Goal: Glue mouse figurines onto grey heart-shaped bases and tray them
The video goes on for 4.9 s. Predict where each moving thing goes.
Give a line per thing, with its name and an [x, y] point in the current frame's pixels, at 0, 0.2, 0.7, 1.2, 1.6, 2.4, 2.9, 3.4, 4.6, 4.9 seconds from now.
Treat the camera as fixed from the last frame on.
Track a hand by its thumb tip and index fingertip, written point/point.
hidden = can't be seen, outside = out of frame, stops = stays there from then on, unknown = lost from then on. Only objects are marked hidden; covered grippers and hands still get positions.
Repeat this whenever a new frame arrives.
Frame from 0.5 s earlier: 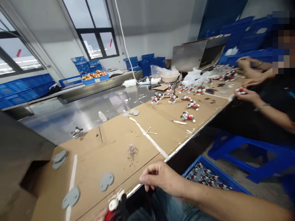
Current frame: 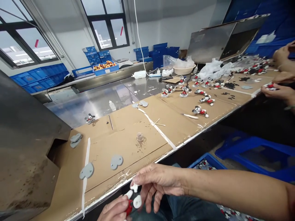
mouse figurine with red shorts: [130, 204] [130, 208] [110, 169] [107, 159] [113, 155] [115, 155] [115, 156] [114, 157] stops
right hand: [132, 178]/[135, 191] [131, 189]/[133, 195] [112, 164]/[110, 158] [110, 156]/[107, 146] [117, 158]/[119, 151] [120, 157]/[121, 150] [121, 157]/[120, 149] [122, 156]/[120, 149] [121, 156]/[119, 150] [121, 156]/[117, 151]

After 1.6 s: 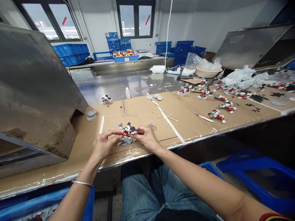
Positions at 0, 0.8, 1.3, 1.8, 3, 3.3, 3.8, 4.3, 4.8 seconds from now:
left hand: [123, 135]/[122, 134] [124, 136]/[123, 135] [124, 138]/[123, 136] [124, 140]/[121, 136] [122, 140]/[122, 136] [123, 140]/[122, 136] [122, 141]/[121, 134] stops

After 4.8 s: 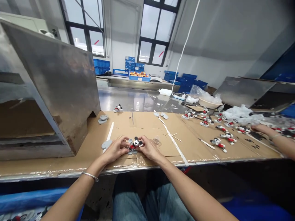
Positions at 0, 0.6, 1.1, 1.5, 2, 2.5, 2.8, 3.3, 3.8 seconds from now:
left hand: [129, 149]/[129, 141] [129, 148]/[129, 141] [129, 148]/[127, 142] [127, 146]/[125, 140] [131, 148]/[130, 149] stops

